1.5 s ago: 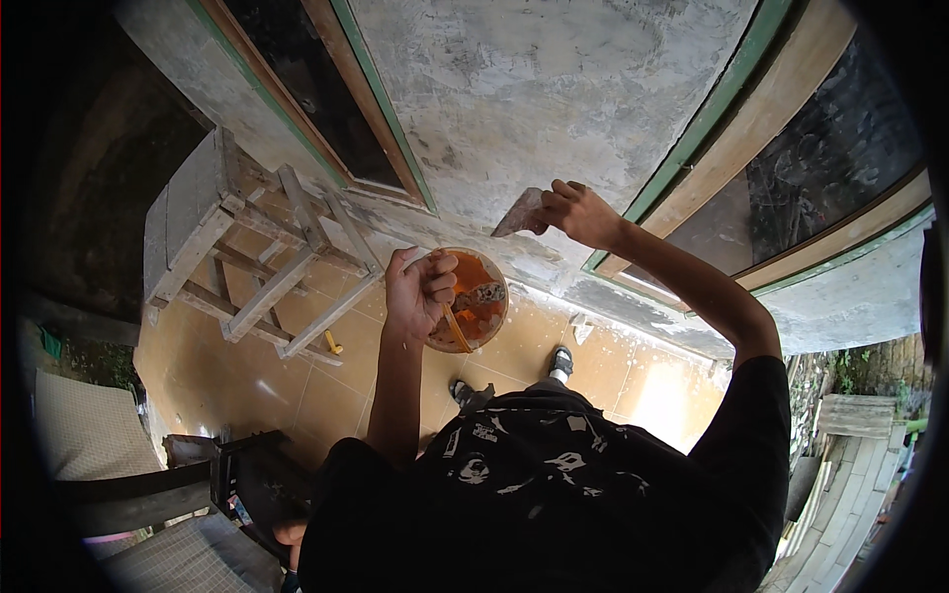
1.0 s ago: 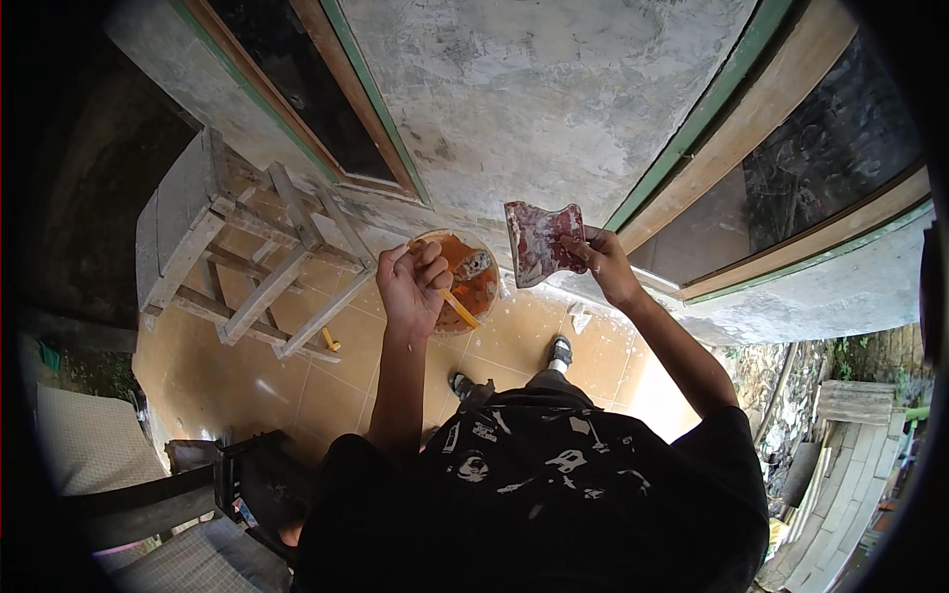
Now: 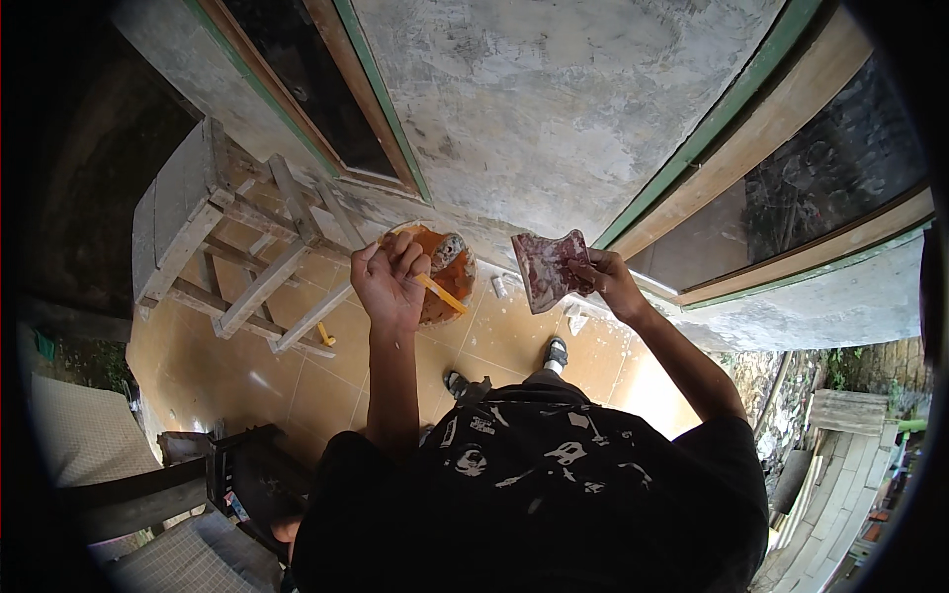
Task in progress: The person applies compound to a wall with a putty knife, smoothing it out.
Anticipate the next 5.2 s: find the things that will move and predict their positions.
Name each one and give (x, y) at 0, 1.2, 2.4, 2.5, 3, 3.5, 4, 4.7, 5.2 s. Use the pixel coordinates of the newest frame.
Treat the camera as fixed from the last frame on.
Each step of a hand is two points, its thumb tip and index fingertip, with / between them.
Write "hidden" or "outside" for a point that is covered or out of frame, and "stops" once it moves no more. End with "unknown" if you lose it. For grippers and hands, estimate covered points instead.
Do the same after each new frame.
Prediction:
orange plastic bucket: (427, 274) (457, 281) (480, 309) (480, 309) (477, 312) (472, 311) (466, 314) stops
wide dark red plastic scraper: (550, 268) (569, 301) (580, 270) (579, 270) (541, 251) (568, 273) (561, 270) (566, 270) (555, 263)
narrow putty knife with crusted handle: (446, 251) (472, 268) (485, 305) (485, 304) (482, 307) (477, 306) (472, 309) stops
left hand: (374, 243)/(388, 247) (437, 273)/(442, 283) (471, 320)/(474, 324) (471, 320)/(474, 324) (467, 322)/(471, 327) (463, 323)/(466, 325) (456, 326)/(460, 327) stops
right hand: (572, 269)/(563, 267) (577, 312)/(569, 311) (581, 279)/(583, 279) (580, 279)/(583, 279) (548, 261)/(549, 260) (570, 280)/(574, 284) (564, 276)/(566, 280) (570, 278)/(571, 276) (559, 272)/(560, 271)

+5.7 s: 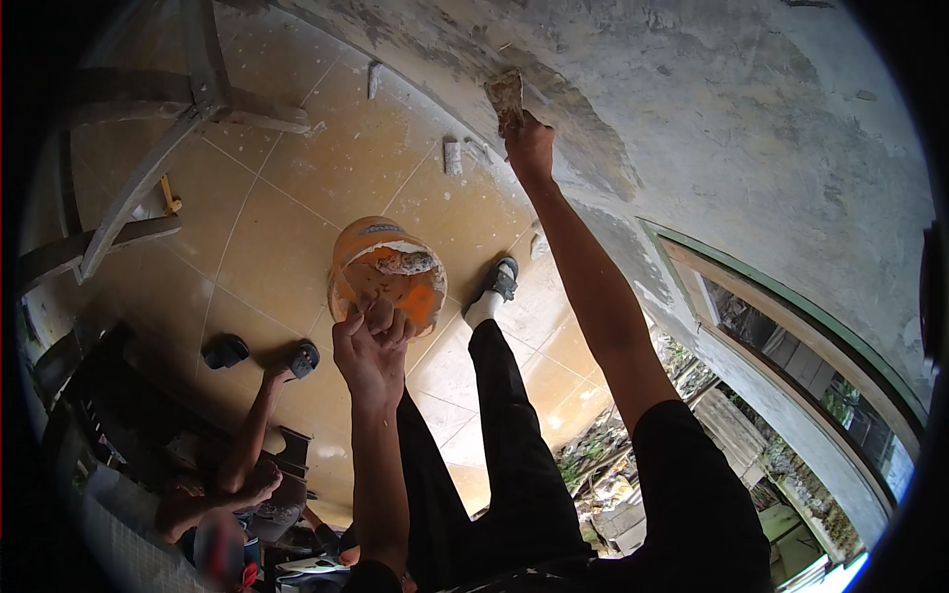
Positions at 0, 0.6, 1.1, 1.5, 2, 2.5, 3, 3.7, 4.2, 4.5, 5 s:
orange plastic bucket: (387, 276) (365, 274) (327, 285) (333, 280) (299, 278) (304, 273) (334, 281) (317, 291) (303, 292) (299, 284) (312, 274)
wide dark red plastic scraper: (506, 99) (503, 74) (536, 92) (498, 59) (421, 2) (511, 83) (541, 103) (508, 64) (444, 9) (421, 12) (498, 101)
narrow putty knife with crusted handle: (403, 262) (385, 260) (344, 267) (351, 262) (317, 263) (323, 256) (353, 266) (335, 275) (319, 275) (314, 266) (332, 258)
left hand: (359, 312)/(369, 309) (335, 314)/(346, 309) (304, 319)/(316, 313) (305, 317)/(318, 313) (282, 317)/(295, 308) (282, 311)/(294, 307) (306, 321)/(318, 319) (294, 330)/(306, 323) (280, 331)/(293, 323) (277, 320)/(290, 315) (286, 313)/(299, 307)
right hand: (510, 120)/(512, 122) (507, 93)/(511, 92) (534, 117)/(537, 126) (493, 80)/(497, 93) (424, 17)/(432, 27) (511, 105)/(511, 119) (542, 126)/(544, 138) (512, 82)/(513, 97) (443, 30)/(448, 46) (424, 30)/(426, 51) (497, 117)/(502, 127)

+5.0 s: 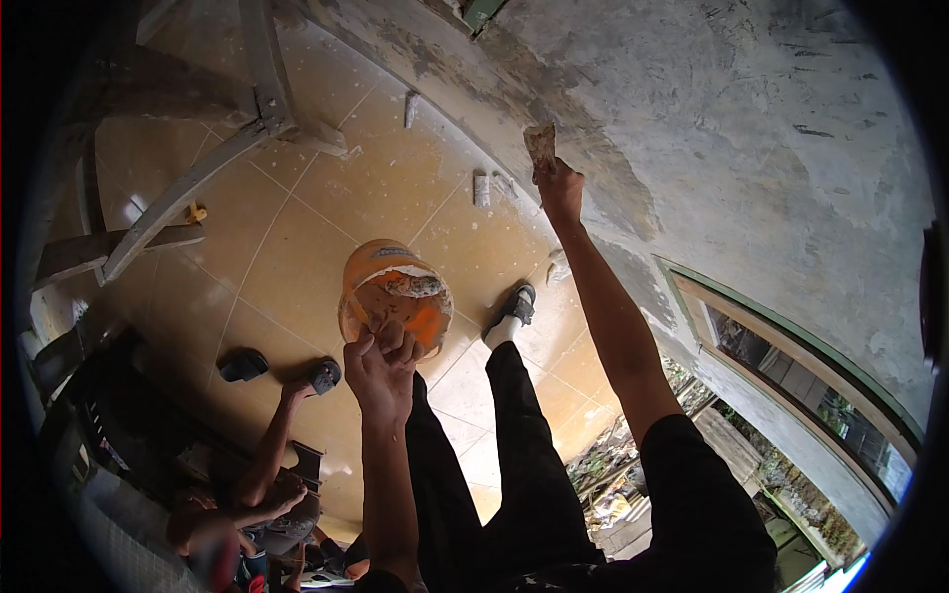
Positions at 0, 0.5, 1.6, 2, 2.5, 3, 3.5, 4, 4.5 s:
orange plastic bucket: (394, 299) (394, 301) (381, 297) (355, 307) (323, 413) outside hidden hidden hidden
wide dark red plastic scraper: (541, 147) (552, 169) (502, 100) (450, 75) (547, 225) (777, 406) hidden hidden hidden
narrow putty knife with crusted handle: (414, 286) (413, 288) (400, 282) (374, 292) (363, 393) outside hidden hidden hidden
left hand: (368, 334)/(378, 329) (370, 333)/(380, 327) (357, 331)/(367, 326) (347, 332)/(357, 328) (300, 432)/(307, 423) unknown
right hand: (540, 162)/(543, 171) (548, 181)/(550, 191) (497, 110)/(496, 125) (464, 78)/(468, 90) (572, 268)/(537, 258) (749, 471)/(724, 439) unknown

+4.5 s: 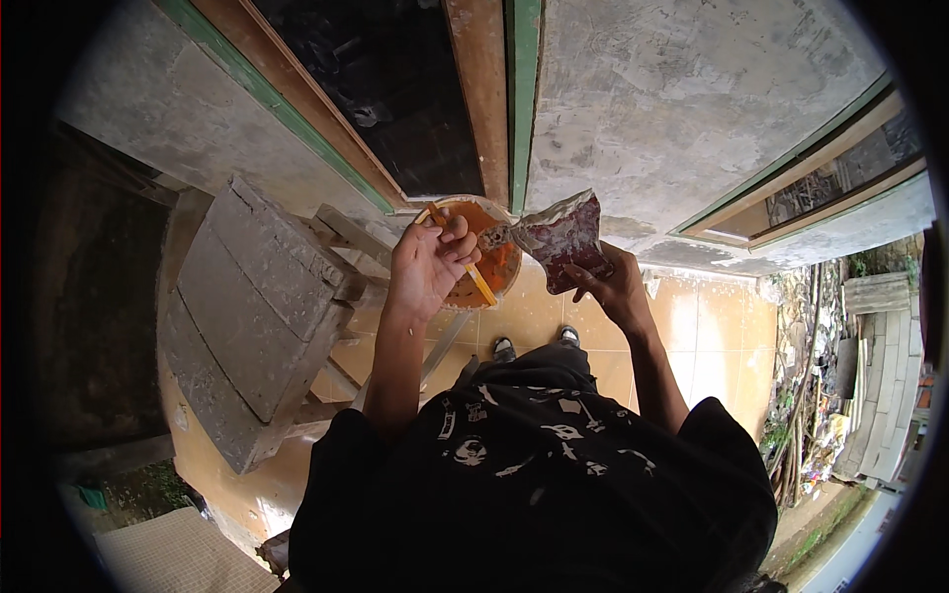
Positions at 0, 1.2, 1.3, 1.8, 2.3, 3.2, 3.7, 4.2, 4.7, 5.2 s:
orange plastic bucket: (467, 254) (463, 268) (460, 269) (452, 272) (453, 268) (459, 271) (449, 259) (440, 254) (463, 260) (470, 256)
wide dark red plastic scraper: (562, 239) (501, 245) (498, 246) (492, 250) (492, 255) (520, 274) (541, 275) (555, 240) (575, 252) (511, 262)
narrow putty knife with crusted handle: (494, 237) hidden hidden hidden hidden hidden (474, 240) (463, 235) (485, 244) (495, 225)
left hand: (433, 226)/(447, 219) (418, 218)/(434, 223) (413, 220)/(428, 226) (394, 224)/(415, 224) (386, 220)/(410, 220) (385, 214)/(410, 213) (377, 210)/(400, 211) (392, 223)/(405, 219) (421, 236)/(430, 235) (429, 229)/(433, 232)
right hand: (571, 267)/(570, 261) (531, 240)/(509, 230) (529, 241)/(508, 233) (537, 251)/(512, 246) (533, 246)/(509, 249) (564, 269)/(542, 266) (584, 279)/(562, 269) (576, 263)/(569, 266) (585, 273)/(581, 266) (535, 291)/(515, 268)

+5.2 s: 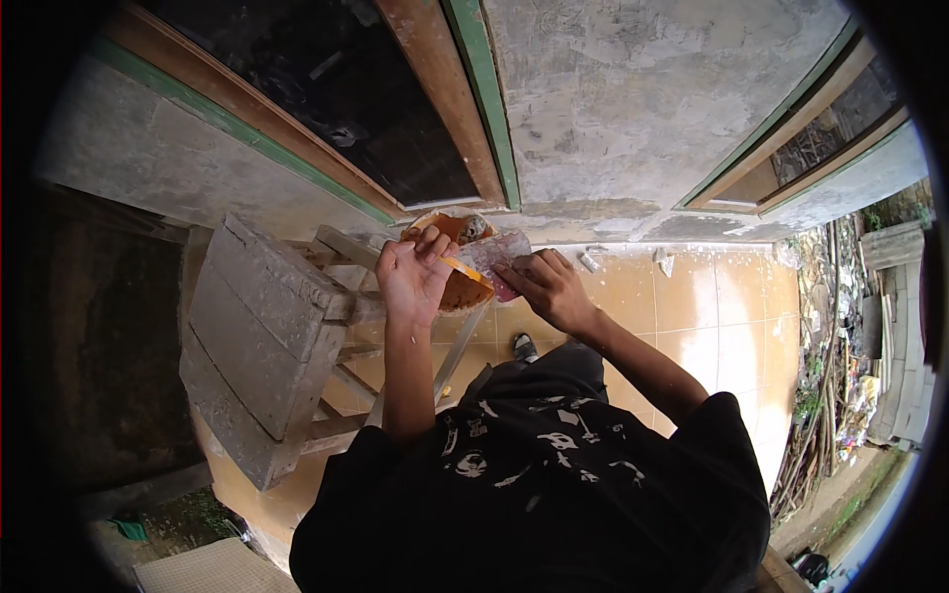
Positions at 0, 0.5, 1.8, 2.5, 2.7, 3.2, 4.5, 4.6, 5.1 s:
orange plastic bucket: (451, 262) (447, 271) (466, 266) (452, 286) (448, 289) (435, 291) (441, 301) stops
narrow putty knife with crusted handle: (472, 228) (469, 239) hidden hidden hidden hidden (482, 280) (480, 284) (469, 284)
left hand: (406, 241)/(412, 244) (398, 246)/(411, 242) (427, 243)/(439, 237) (415, 256)/(429, 252) (410, 257)/(422, 252) (396, 260)/(406, 256) (414, 271)/(427, 266) (413, 275)/(425, 268) (398, 279)/(413, 273)
right hand: (526, 288)/(501, 267) (535, 288)/(510, 263) (506, 269)/(504, 257) (488, 264)/(483, 252) (475, 270)/(469, 252) (467, 261)/(460, 248) (483, 291)/(482, 270) (476, 295)/(475, 274) (458, 297)/(462, 269)

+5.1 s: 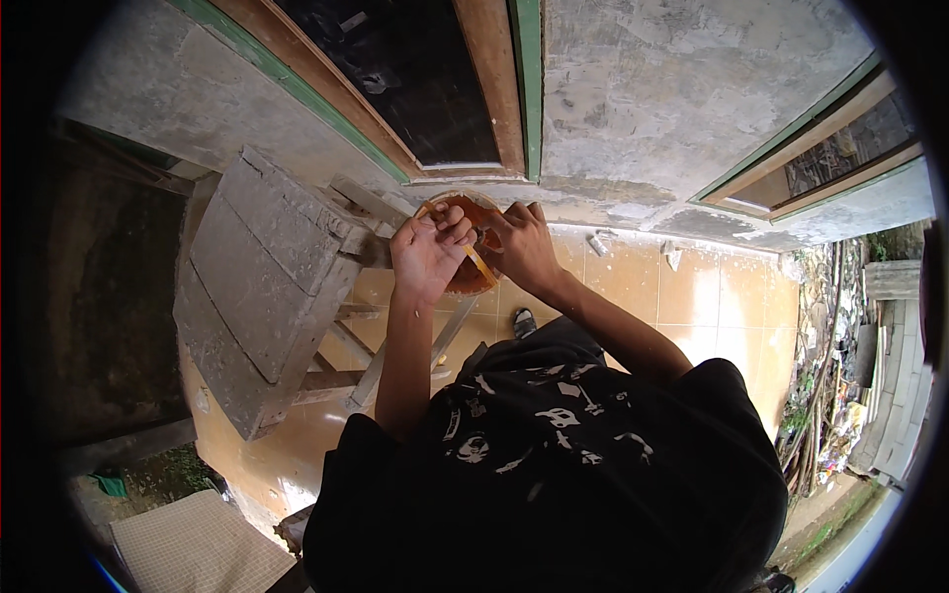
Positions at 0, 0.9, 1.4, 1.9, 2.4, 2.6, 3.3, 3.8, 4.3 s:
narrow putty knife with crusted handle: (491, 237) (475, 207) (483, 202) (486, 212) (475, 237) (473, 237) (482, 223) (502, 226) (515, 211)
left hand: (423, 219)/(439, 215) (413, 216)/(431, 209) (413, 213)/(433, 205) (415, 216)/(436, 208) (407, 220)/(427, 213) (400, 222)/(419, 211) (395, 216)/(413, 206) (409, 226)/(428, 213) (429, 219)/(441, 211)
right hand: (478, 249)/(486, 222) (480, 223)/(479, 203) (483, 213)/(491, 196) (490, 228)/(490, 207) (482, 238)/(484, 219) (481, 237)/(485, 217) (493, 237)/(498, 210) (516, 236)/(521, 205) (557, 211)/(547, 192)

